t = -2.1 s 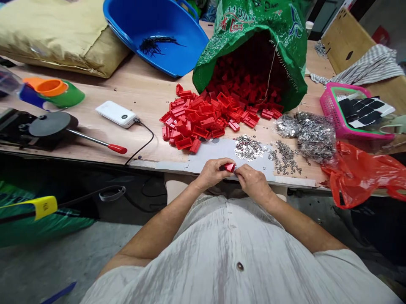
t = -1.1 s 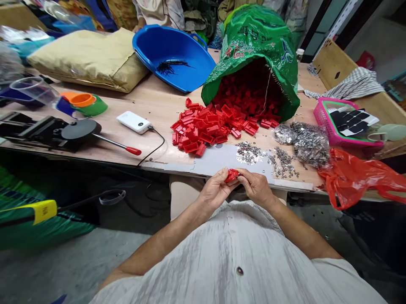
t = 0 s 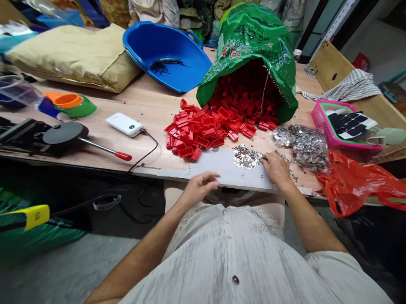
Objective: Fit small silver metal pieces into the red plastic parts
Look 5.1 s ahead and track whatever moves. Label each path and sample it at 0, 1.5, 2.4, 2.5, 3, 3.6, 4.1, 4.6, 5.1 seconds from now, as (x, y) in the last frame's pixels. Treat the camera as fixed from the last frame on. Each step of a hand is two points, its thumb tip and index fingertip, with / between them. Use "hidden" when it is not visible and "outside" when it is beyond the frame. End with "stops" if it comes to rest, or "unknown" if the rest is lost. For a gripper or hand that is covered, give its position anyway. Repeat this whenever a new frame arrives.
red plastic part: (196, 155) (226, 181) (228, 182) (229, 183) (230, 183) (234, 186) (232, 186) (228, 180) (224, 175)
small yellow-handled screwdriver: hidden (241, 181) (243, 182) (244, 182) (256, 173) (253, 178) (249, 183) (252, 176) (256, 173)
left hand: (219, 183)/(220, 178) (228, 184)/(233, 177) (230, 184)/(233, 179) (230, 184)/(234, 180) (233, 185)/(233, 180) (235, 189)/(237, 183) (236, 192)/(234, 183) (229, 185)/(231, 173) (226, 181)/(227, 167)
right hand: (262, 160)/(262, 160) (236, 179)/(230, 179) (239, 181)/(235, 182) (240, 181)/(234, 183) (244, 175)/(242, 175) (242, 181)/(245, 180) (240, 186)/(244, 186) (249, 176)/(244, 172) (252, 175)/(248, 168)

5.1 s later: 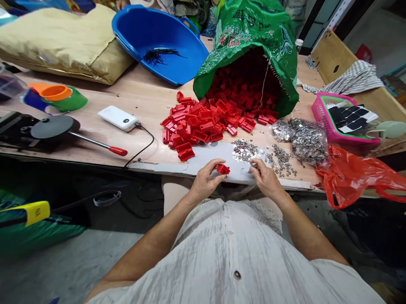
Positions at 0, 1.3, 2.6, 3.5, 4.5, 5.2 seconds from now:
small yellow-handled screwdriver: (255, 167) hidden (232, 176) hidden hidden (231, 175)
right hand: (252, 169)/(247, 163) (232, 175)/(227, 174) stops

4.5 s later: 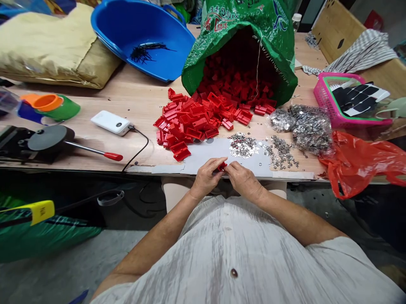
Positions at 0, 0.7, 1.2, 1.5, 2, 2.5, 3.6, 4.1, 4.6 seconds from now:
red plastic part: (221, 166) (222, 166) (221, 167) (222, 167) (218, 170) (225, 176) (225, 175) stops
small yellow-handled screwdriver: hidden (229, 172) (229, 171) (233, 169) (240, 166) hidden hidden hidden hidden
left hand: (223, 171)/(228, 158) (224, 170)/(228, 158) (223, 171)/(228, 158) (224, 171)/(228, 159) (219, 167)/(221, 162) (221, 168)/(227, 172) (230, 182)/(223, 171) (230, 179)/(226, 171) (229, 180)/(226, 167)
right hand: (230, 173)/(224, 170) (231, 173)/(227, 171) (231, 172)/(228, 172) (230, 171)/(227, 172) (239, 173)/(233, 164) (229, 178)/(226, 169) (257, 152)/(258, 152) (254, 153)/(252, 152) (256, 152)/(254, 152)

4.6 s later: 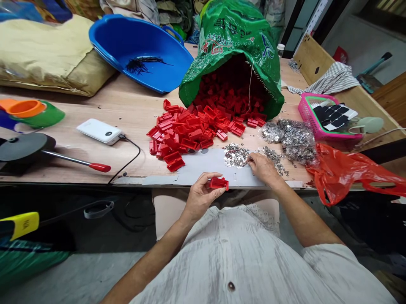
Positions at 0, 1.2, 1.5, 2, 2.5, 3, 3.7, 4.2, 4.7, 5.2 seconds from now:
red plastic part: (219, 183) (220, 175) (223, 178) (216, 178) (217, 178) (217, 176) (220, 187) (222, 187) (225, 191) hidden
small yellow-handled screwdriver: hidden (241, 182) (242, 182) (236, 181) (231, 181) (226, 180) hidden hidden hidden hidden
left hand: (225, 190)/(221, 177) (225, 182)/(222, 162) (227, 185)/(225, 166) (223, 184)/(221, 173) (223, 184)/(225, 174) (222, 184)/(224, 176) (217, 179)/(218, 182) (217, 180)/(218, 184) (222, 194)/(223, 190) (192, 179)/(190, 175)
right hand: (250, 162)/(248, 162) (233, 181)/(227, 184) (232, 186)/(230, 182) (232, 182)/(227, 179) (230, 182)/(225, 181) (228, 182)/(225, 182) (228, 191)/(219, 180) (230, 187)/(221, 185) (265, 168)/(263, 166) (260, 163)/(259, 163)

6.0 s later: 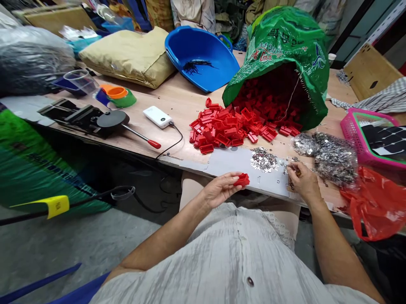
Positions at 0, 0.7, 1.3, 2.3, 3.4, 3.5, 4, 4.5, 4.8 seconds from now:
red plastic part: (241, 180) (246, 183) (247, 186) (250, 189) (243, 185) (241, 182) (240, 178) (242, 174) (244, 178)
small yellow-handled screwdriver: (296, 171) (263, 182) (262, 185) (266, 183) (268, 172) (268, 172) (268, 172) (268, 171) (266, 176)
left hand: (240, 181)/(242, 175) (252, 187)/(250, 183) (249, 189)/(253, 186) (250, 190)/(255, 187) (246, 192)/(243, 181) (243, 188)/(240, 179) (242, 182)/(242, 171) (248, 181)/(246, 167) (252, 184)/(250, 172)
right hand: (289, 169)/(289, 166) (258, 180)/(255, 180) (259, 184)/(253, 183) (258, 184)/(260, 183) (259, 175)/(257, 172) (262, 167)/(258, 166) (260, 164)/(257, 165) (254, 171)/(256, 173) (255, 175)/(252, 173)

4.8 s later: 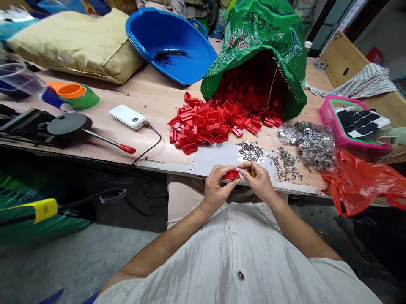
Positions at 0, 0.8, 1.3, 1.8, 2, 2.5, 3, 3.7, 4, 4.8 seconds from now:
red plastic part: (231, 175) (234, 178) (234, 174) (234, 173) (233, 172) (235, 174) (236, 174) (228, 168) (228, 168) (223, 170)
small yellow-handled screwdriver: (252, 171) (253, 173) (255, 174) (253, 175) (252, 178) (252, 177) (253, 176) (242, 174) (241, 174) (246, 171)
left hand: (239, 180)/(236, 168) (240, 181)/(241, 171) (239, 179)/(236, 166) (237, 179)/(236, 162) (236, 178)/(235, 161) (236, 179)/(237, 163) (241, 183)/(238, 169) (232, 175)/(235, 165) (231, 175)/(234, 165) (229, 170)/(227, 167)
right hand: (241, 170)/(239, 169) (239, 174)/(241, 171) (243, 172)/(242, 171) (244, 175)/(242, 175) (244, 178)/(240, 178) (244, 181)/(240, 183) (240, 179)/(246, 178) (239, 175)/(234, 174) (239, 175)/(234, 174) (243, 176)/(236, 168)

